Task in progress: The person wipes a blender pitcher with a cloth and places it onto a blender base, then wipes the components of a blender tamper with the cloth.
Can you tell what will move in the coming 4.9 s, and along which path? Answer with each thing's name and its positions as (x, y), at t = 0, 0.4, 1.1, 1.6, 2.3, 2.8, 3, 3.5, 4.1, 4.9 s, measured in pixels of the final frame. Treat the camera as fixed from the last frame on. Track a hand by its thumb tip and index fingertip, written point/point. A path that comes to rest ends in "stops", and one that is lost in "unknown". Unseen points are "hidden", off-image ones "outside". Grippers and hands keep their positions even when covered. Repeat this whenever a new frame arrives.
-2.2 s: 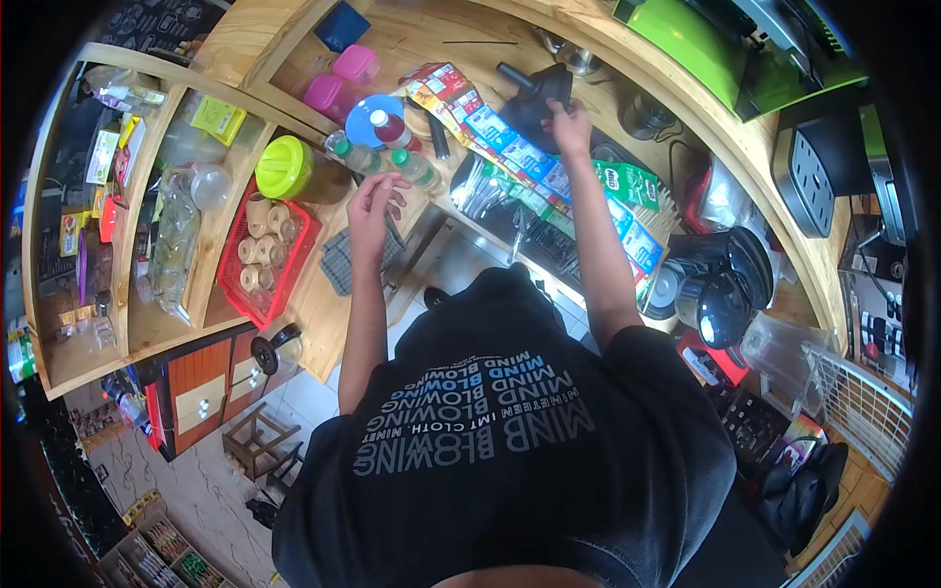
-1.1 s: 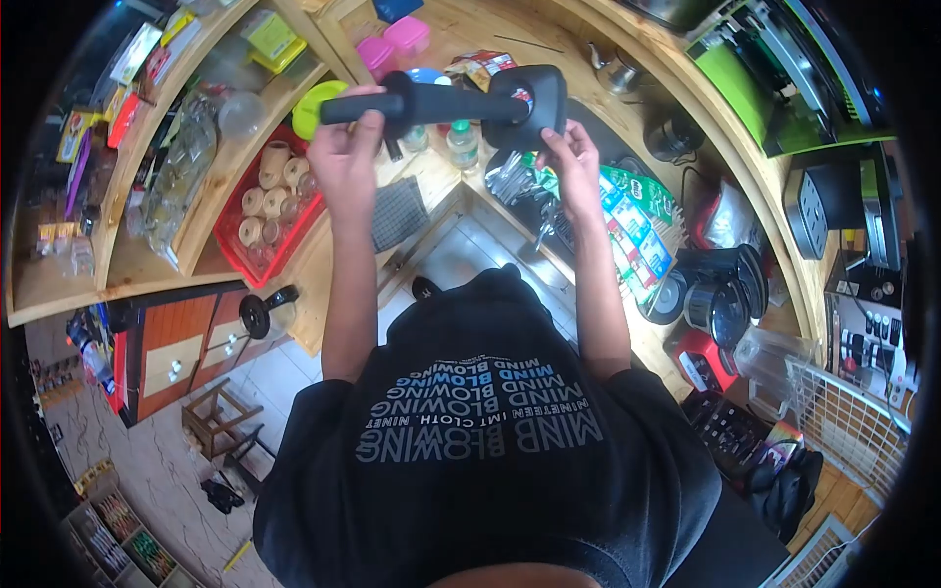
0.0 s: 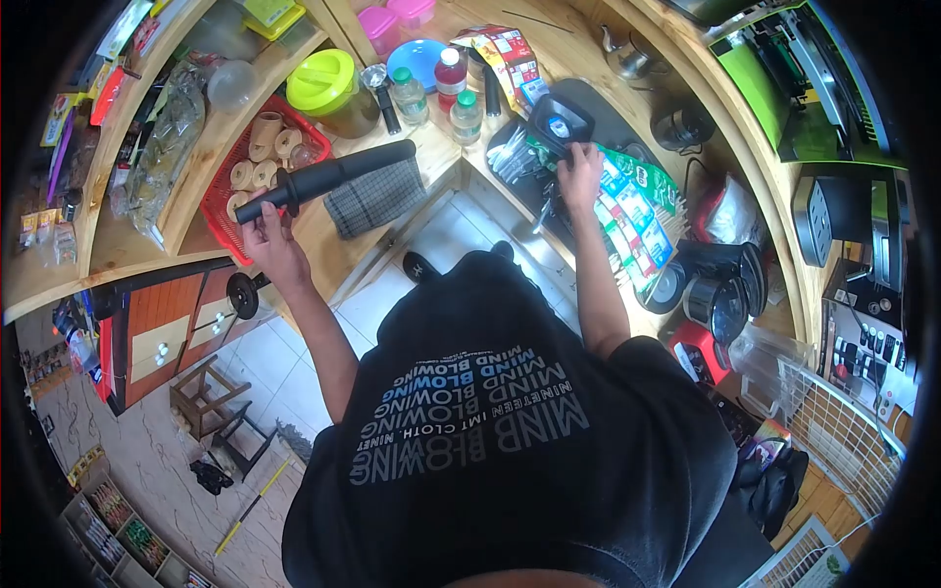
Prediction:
long black tamper shaft: (351, 165) (369, 164) (394, 195) (353, 239) (352, 230) (329, 260) (311, 257) (310, 265) stops
short black flanged tamper handle: (269, 198) (287, 187) (309, 172) (328, 169) (357, 179) (405, 113) (394, 129) (368, 165) (364, 177) (320, 176)
left hand: (263, 203)/(261, 190) (286, 188)/(283, 175) (317, 183)/(296, 155) (341, 211)/(321, 185) (348, 213)/(351, 207) (320, 239)/(322, 224) (311, 244)/(303, 232) (323, 249)/(303, 237) (326, 239)/(304, 228) (311, 236)/(293, 224)
right hand: (563, 162)/(567, 145) (558, 151)/(571, 135) (354, 213)/(339, 169) (359, 175)/(344, 151) (353, 165)/(363, 167) (423, 87)/(410, 97) (412, 103)/(400, 112) (379, 143)/(376, 146) (372, 160)/(375, 162) (331, 175)/(335, 167)

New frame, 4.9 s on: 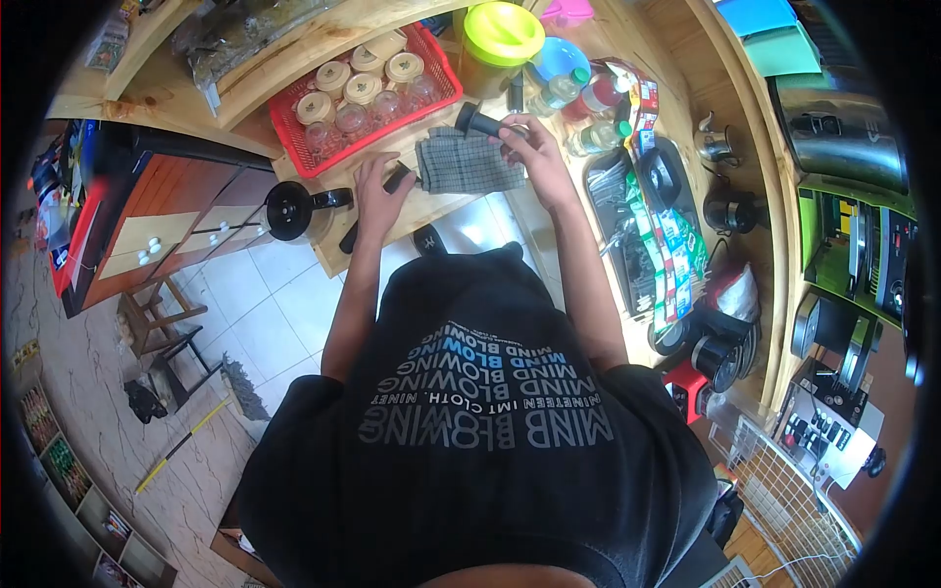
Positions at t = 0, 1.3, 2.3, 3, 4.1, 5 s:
long black tamper shaft: (373, 209) (390, 218) stops
short black flanged tamper handle: (484, 123) (413, 145) (484, 157) (537, 204) (495, 196) (519, 203)
gray checked cloth: (468, 162) (482, 150) (525, 173) (569, 211) (541, 204) (552, 207)
left hand: (412, 175)/(396, 154) (420, 162)/(413, 135) (492, 159)/(490, 156) (545, 211)/(538, 191) (495, 205)/(497, 204) (536, 211)/(529, 193)
right hand: (503, 130)/(501, 124) (488, 163)/(483, 150) (515, 175)/(516, 140) (554, 211)/(542, 184) (513, 234)/(516, 178) (539, 193)/(539, 176)

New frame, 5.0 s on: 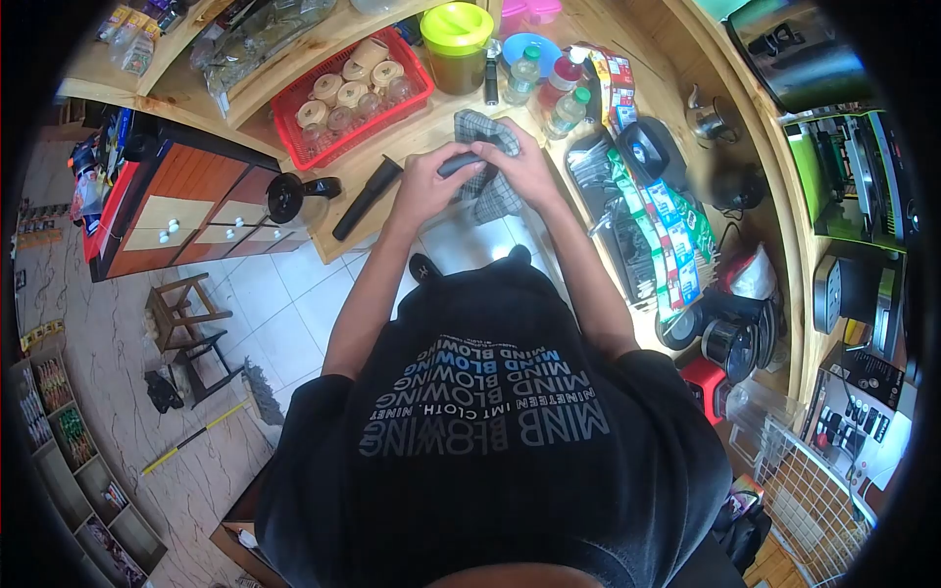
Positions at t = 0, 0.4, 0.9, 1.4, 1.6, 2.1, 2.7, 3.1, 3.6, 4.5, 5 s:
short black flanged tamper handle: (463, 162) (480, 165) (470, 161) (473, 147) (467, 146) (468, 134) (474, 144) (467, 146) (465, 160) (452, 166) (428, 164)
gray checked cloth: (491, 159) (498, 159) (498, 152) (493, 139) (488, 134) (492, 123) (495, 138) (493, 138) (490, 142) (486, 163) (497, 173)
left hand: (479, 167)/(473, 153) (474, 170)/(486, 173) (488, 163)/(485, 155) (482, 153)/(479, 140) (478, 154)/(473, 135) (482, 145)/(476, 137) (474, 157)/(475, 170) (482, 153)/(479, 142) (460, 150)/(468, 170) (437, 155)/(444, 165) (402, 139)/(431, 159)
right hand: (476, 147)/(481, 136) (480, 163)/(490, 138) (484, 148)/(490, 130) (479, 128)/(484, 119) (472, 129)/(477, 114) (471, 125)/(477, 111) (472, 149)/(477, 125) (473, 136)/(479, 120) (469, 160)/(475, 129) (481, 133)/(475, 127) (502, 147)/(491, 132)

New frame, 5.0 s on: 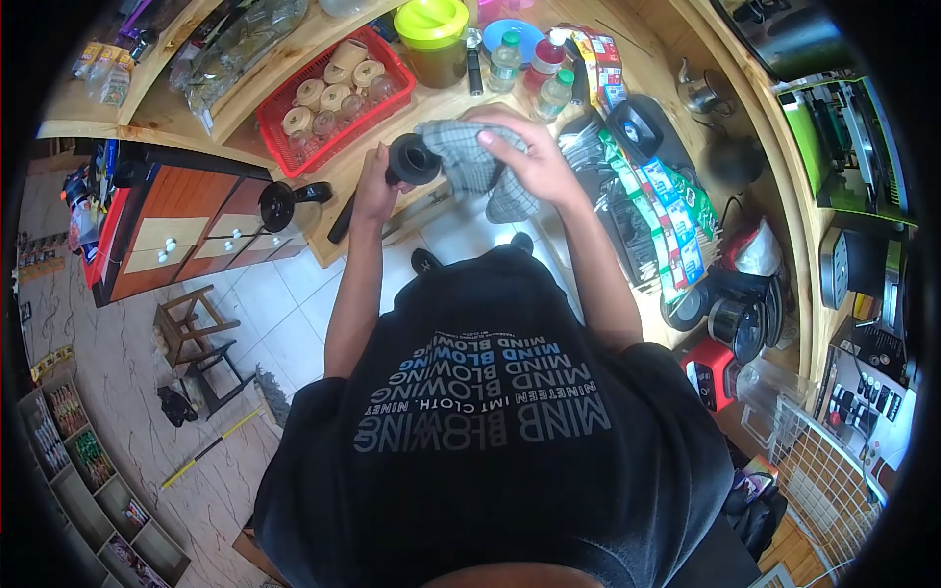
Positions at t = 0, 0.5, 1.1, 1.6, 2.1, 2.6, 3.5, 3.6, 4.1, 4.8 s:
short black flanged tamper handle: (410, 162) (413, 160) (414, 161) (439, 162) (450, 149) (447, 158) (448, 149) stops
gray checked cloth: (478, 165) (459, 158) (471, 176) (482, 167) (499, 184) (495, 172) (497, 186) (498, 187) stops
left hand: (381, 139)/(413, 156) (412, 150)/(416, 166) (430, 158)/(414, 152) (453, 177)/(455, 178) (468, 174)/(457, 150) (463, 181)/(457, 165) (464, 163)/(465, 142) (467, 167)/(466, 137) (459, 160)/(458, 132) (464, 163)/(456, 127)
right hand: (479, 138)/(468, 124) (460, 178)/(442, 154) (446, 186)/(440, 167) (472, 175)/(465, 161) (477, 168)/(470, 149) (477, 175)/(471, 159) (469, 168)/(464, 154) (469, 167)/(463, 155) (468, 159)/(462, 149) (466, 162)/(456, 156)

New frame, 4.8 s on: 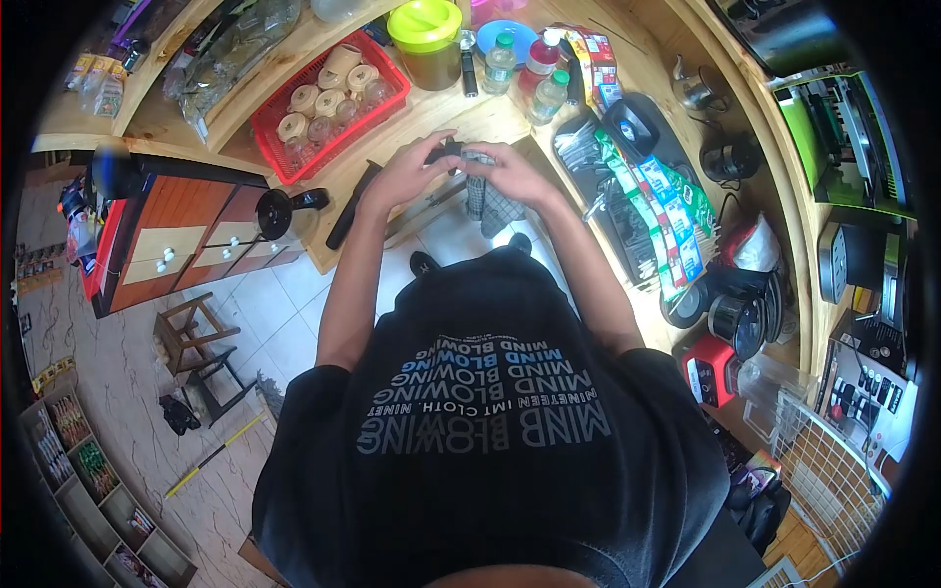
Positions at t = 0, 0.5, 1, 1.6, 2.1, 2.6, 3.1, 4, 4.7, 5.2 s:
short black flanged tamper handle: (445, 153) (455, 145) (452, 147) (432, 133) (427, 131) (431, 144) (455, 154) (471, 146) stops
gray checked cloth: (488, 194) (494, 190) (491, 191) (498, 162) (502, 169) (518, 154) (483, 180) (487, 183) stops
left hand: (461, 167)/(452, 130) (475, 167)/(462, 125) (469, 162)/(460, 129) (455, 153)/(423, 108) (450, 153)/(423, 108) (410, 137)/(418, 112) (433, 153)/(442, 127) (457, 166)/(448, 130) (461, 154)/(460, 124) (455, 155)/(455, 137)
right hand: (463, 166)/(453, 160) (466, 151)/(459, 152) (467, 152)/(461, 154) (523, 102)/(503, 104) (498, 132)/(497, 113) (516, 119)/(519, 107) (467, 144)/(460, 133) (469, 158)/(464, 131) (485, 154)/(478, 129) (481, 163)/(474, 135)

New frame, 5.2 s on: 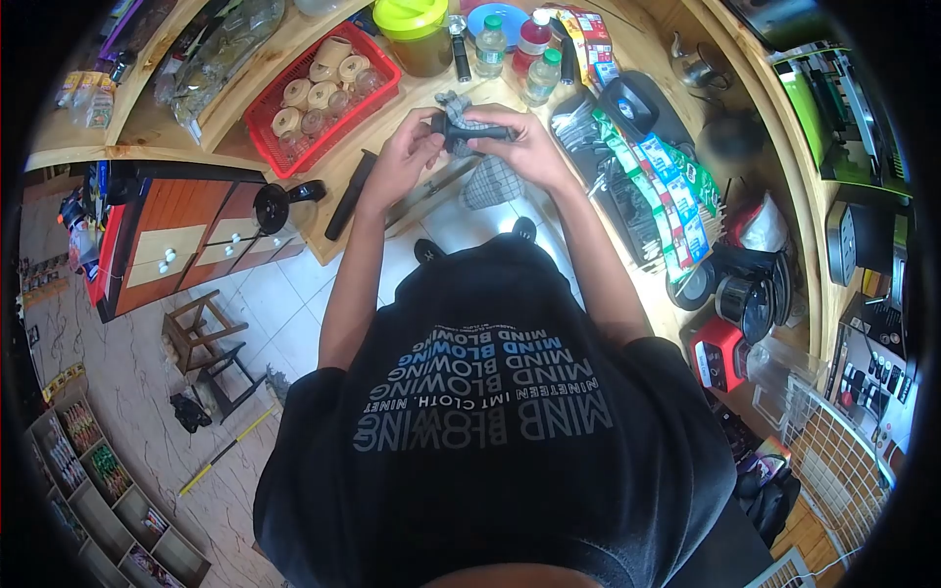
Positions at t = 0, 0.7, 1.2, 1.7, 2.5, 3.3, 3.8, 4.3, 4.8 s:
short black flanged tamper handle: (466, 132) (467, 139) (468, 136) (459, 135) (457, 138) (460, 130) (447, 125) (441, 125) (452, 128)
gray checked cloth: (484, 165) (487, 171) (484, 168) (476, 165) (478, 168) (477, 159) (469, 152) stops
left hand: (444, 139)/(445, 120) (441, 130)/(450, 130) (449, 136)/(452, 124) (439, 137)/(440, 122) (440, 143)/(439, 128) (439, 133)/(438, 118) (420, 116)/(431, 123) (427, 133)/(422, 117) (430, 112)/(441, 118)

